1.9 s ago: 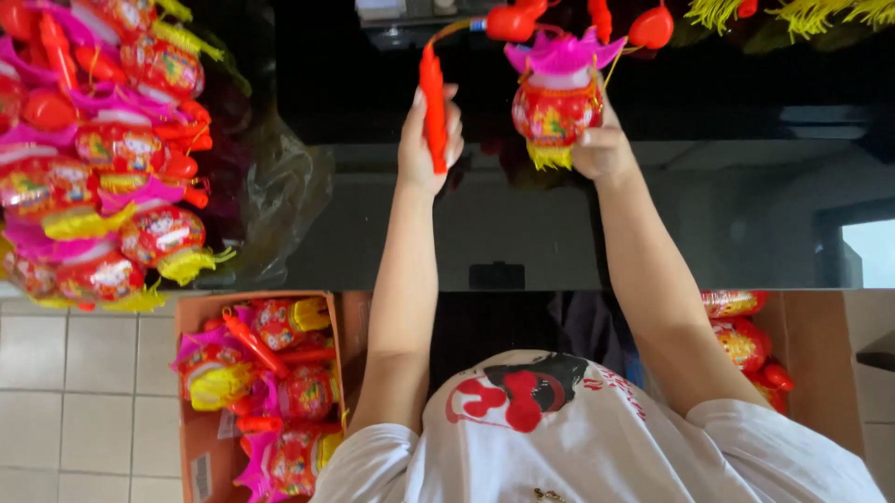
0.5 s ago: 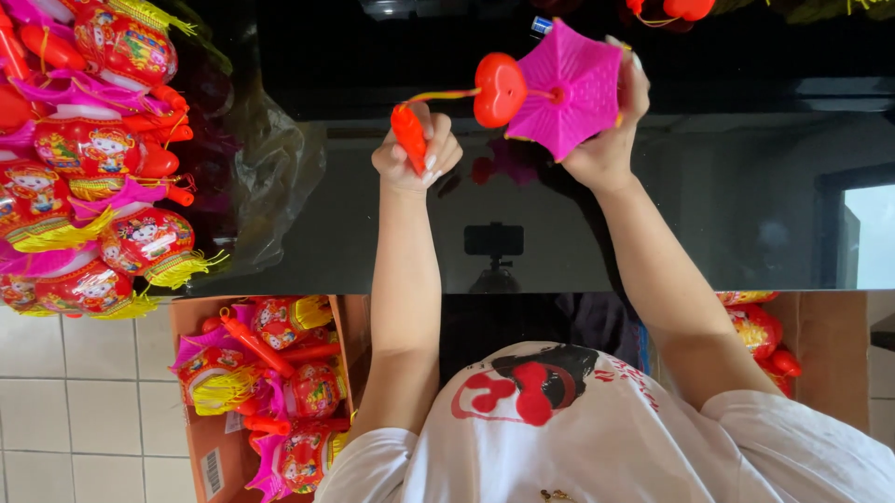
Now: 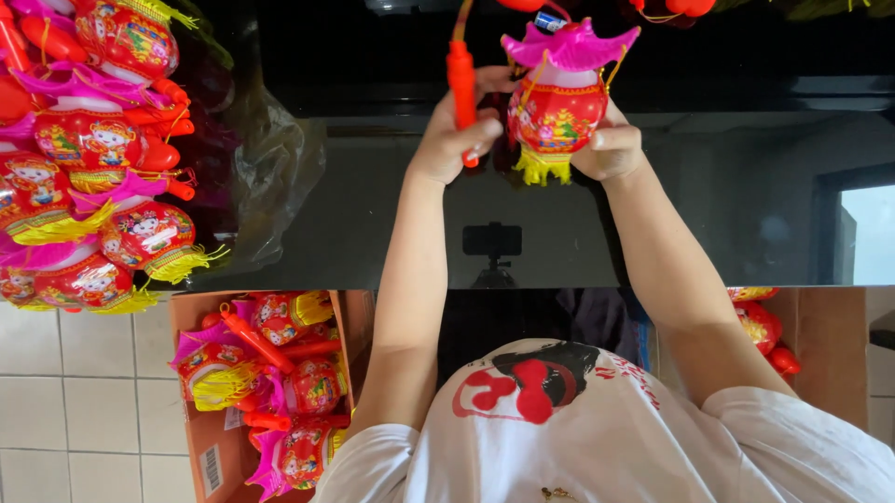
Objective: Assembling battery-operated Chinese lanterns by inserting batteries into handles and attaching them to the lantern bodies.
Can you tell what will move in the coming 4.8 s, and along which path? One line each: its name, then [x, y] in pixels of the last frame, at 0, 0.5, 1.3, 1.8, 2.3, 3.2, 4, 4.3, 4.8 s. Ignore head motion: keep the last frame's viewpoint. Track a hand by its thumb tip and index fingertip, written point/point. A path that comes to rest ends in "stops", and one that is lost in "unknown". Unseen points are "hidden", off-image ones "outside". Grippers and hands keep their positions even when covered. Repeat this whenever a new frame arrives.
red lantern with pink roof and yellow tassel: [558, 106] [531, 74] [541, 85] [560, 85] [533, 70] [578, 84] [595, 111] [573, 104] [536, 92]
red plastic lantern handle: [463, 101] [469, 90] [449, 95] [467, 106] [460, 99] [450, 110] [476, 104] [494, 115] [473, 97]
left hand: [499, 123]/[509, 78] [527, 123]/[484, 55] [484, 87]/[491, 63] [507, 104]/[516, 64] [503, 103]/[501, 67] [494, 96]/[486, 59] [528, 137]/[524, 74] [548, 158]/[532, 82] [525, 119]/[502, 71]
right hand: [569, 133]/[560, 61] [549, 118]/[568, 58] [538, 131]/[591, 37] [563, 125]/[612, 25] [552, 108]/[603, 25] [594, 106]/[642, 31] [608, 87]/[581, 77] [602, 97]/[582, 79] [551, 115]/[527, 82]

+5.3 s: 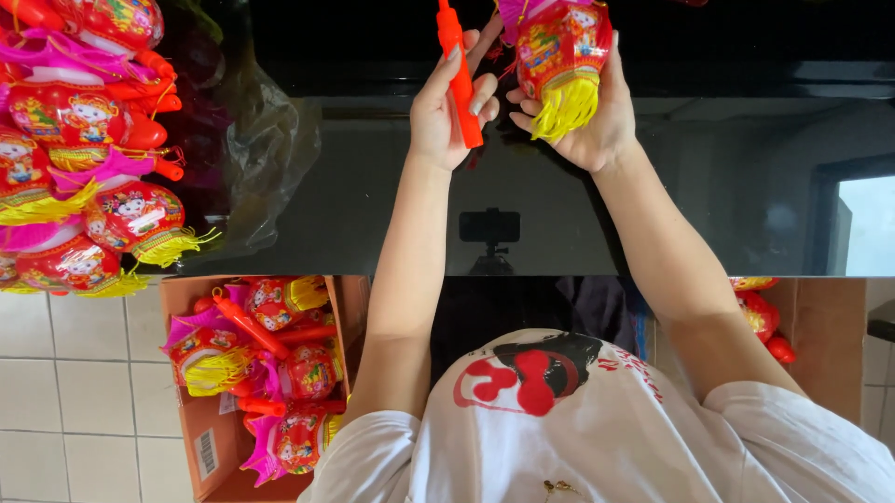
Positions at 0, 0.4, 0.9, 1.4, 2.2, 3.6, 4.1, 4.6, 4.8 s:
red lantern with pink roof and yellow tassel: [562, 49] [551, 54] [537, 72] [493, 49] [561, 59] [558, 76] [494, 153] [493, 172] [555, 178]
red plastic lantern handle: [459, 77] [466, 76] [478, 66] [444, 74] [462, 65] [471, 87] [379, 56] [426, 72] [447, 80]
left hand: [459, 52]/[478, 37] [494, 71]/[487, 40] [533, 115]/[491, 44] [496, 97]/[449, 33] [519, 105]/[489, 35] [512, 110]/[512, 61] [431, 105]/[416, 95] [462, 78]/[441, 91] [508, 81]/[473, 109]
right hand: [614, 42]/[517, 62] [608, 45]/[517, 55] [509, 134]/[509, 109] [530, 114]/[549, 52] [524, 101]/[649, 16] [533, 85]/[613, 72] [664, 233]/[657, 170] [580, 243]/[614, 148] [545, 220]/[574, 109]

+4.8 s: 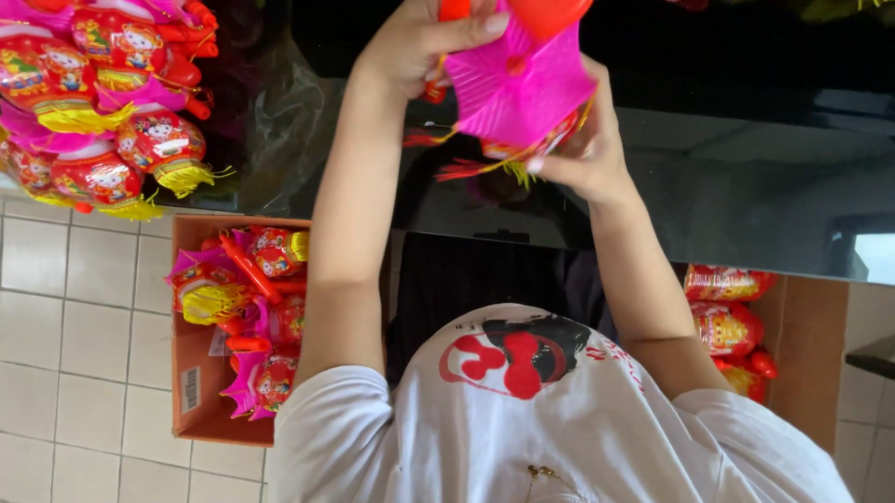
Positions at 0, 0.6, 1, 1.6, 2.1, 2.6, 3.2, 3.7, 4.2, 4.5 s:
red lantern with pink roof and yellow tassel: [529, 98] [547, 73] [563, 72] [594, 120] [444, 81] [388, 137] stops
red plastic lantern handle: [450, 21] [478, 79] [471, 82] [436, 153] [494, 73] [549, 68] stops
left hand: [502, 26]/[471, 53] [467, 49]/[492, 43] [464, 57]/[490, 43] [456, 162]/[449, 150] [466, 38]/[508, 12] [528, 48]/[540, 24] [517, 43]/[532, 33] stops
right hand: [526, 161]/[559, 58] [593, 73]/[516, 61] [628, 70]/[523, 52] [594, 172]/[638, 82] [493, 100]/[482, 87] [576, 88]/[568, 98] [587, 80]/[574, 79] [583, 86]/[585, 67] [578, 88]/[583, 61] [570, 88]/[580, 63]

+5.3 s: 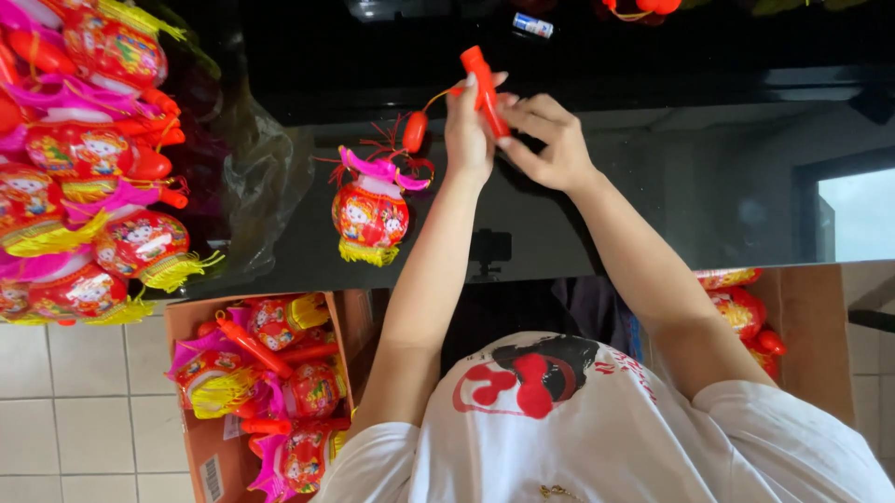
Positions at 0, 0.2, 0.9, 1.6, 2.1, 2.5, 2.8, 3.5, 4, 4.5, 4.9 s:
red plastic lantern handle: [485, 94] [481, 102] [492, 98] [490, 100] [483, 97] [487, 98] [479, 97] [526, 103] [530, 112] [540, 125] [532, 113]
blue and white AA battery: [533, 25] [533, 25] [527, 56] hidden hidden hidden hidden hidden hidden hidden hidden
blue and white AA battery: outside outside outside outside [486, 22] [503, 48] [482, 78] [512, 81] hidden hidden hidden
left hand: [471, 79]/[483, 81] [468, 85]/[475, 93] [476, 76]/[474, 87] [477, 75]/[476, 86] [473, 72]/[473, 82] [473, 72]/[476, 82] [472, 72]/[474, 82] [488, 61]/[500, 58] [515, 91]/[508, 73] [521, 104]/[520, 77] [514, 91]/[508, 76]
right hand: [507, 129]/[502, 110] [551, 70]/[540, 70] [545, 45]/[537, 31] [506, 4]/outside [477, 24]/[489, 18] [524, 34]/[512, 27] [485, 83]/[479, 47] [519, 113]/[523, 97] [528, 118]/[533, 97] [551, 109]/[537, 115] [521, 129]/[532, 110]

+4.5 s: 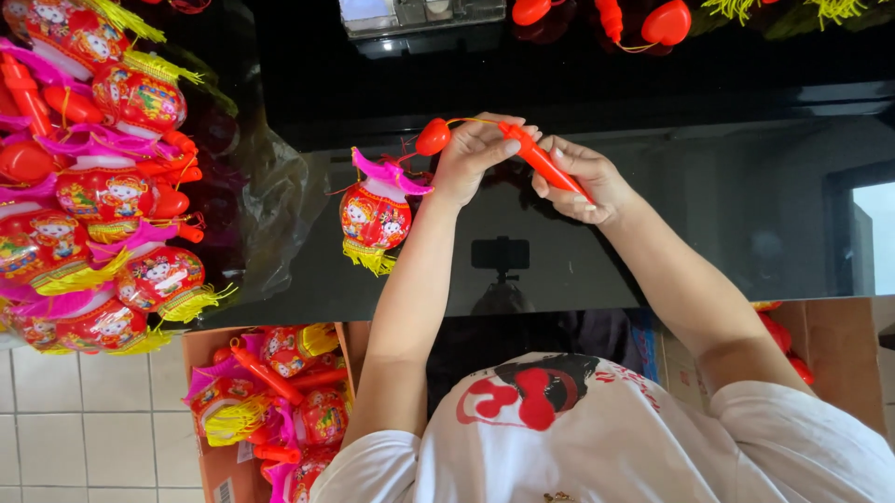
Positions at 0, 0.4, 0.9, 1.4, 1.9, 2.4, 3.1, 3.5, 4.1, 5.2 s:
red plastic lantern handle: [545, 165] [537, 151] [539, 143] [538, 142] [536, 140] [532, 141] [540, 160] [531, 137] [545, 162] [536, 147]
left hand: [525, 146]/[524, 119] [519, 131]/[513, 117] [520, 126]/[520, 106] [512, 122]/[504, 127] [512, 119]/[511, 116] [525, 136]/[524, 119] [520, 135]/[522, 106] [522, 131]/[528, 104] [530, 146]/[533, 113] [524, 140]/[516, 124]
right hand: [555, 149]/[542, 155] [528, 166]/[538, 148] [533, 156]/[545, 137] [539, 150]/[556, 140] [532, 150]/[553, 140] [544, 152]/[541, 152] [545, 144]/[532, 151] [542, 147]/[533, 140] [549, 144]/[528, 152] [528, 161]/[535, 140]

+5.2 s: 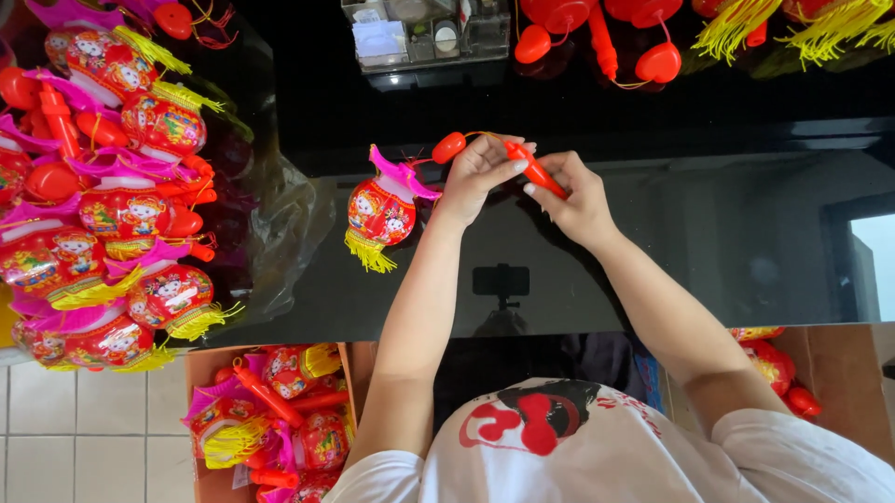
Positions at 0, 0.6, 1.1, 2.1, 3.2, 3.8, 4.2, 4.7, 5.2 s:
red lantern with pink roof and yellow tassel: [382, 212] [382, 212] [382, 212] [382, 212] [382, 212] [470, 217] [460, 227] [504, 239] [503, 257]
red plastic lantern handle: [538, 173] [539, 187] [542, 190] [525, 172] [558, 145] [561, 181] [569, 185] [595, 189] [634, 209]
left hand: [527, 166]/[519, 151] [524, 166]/[519, 148] [526, 173]/[528, 152] [524, 159]/[511, 142] [573, 237]/[564, 191] [458, 229]/[409, 161] [437, 219]/[401, 188] [418, 211]/[469, 195] [425, 199]/[535, 168]
right hand: [530, 187]/[537, 167] [540, 179]/[531, 175] [550, 174]/[524, 191] [525, 187]/[524, 173] [561, 156]/[555, 153] [564, 178]/[556, 182] [569, 175]/[564, 191] [618, 153]/[574, 179] [660, 176]/[617, 195]

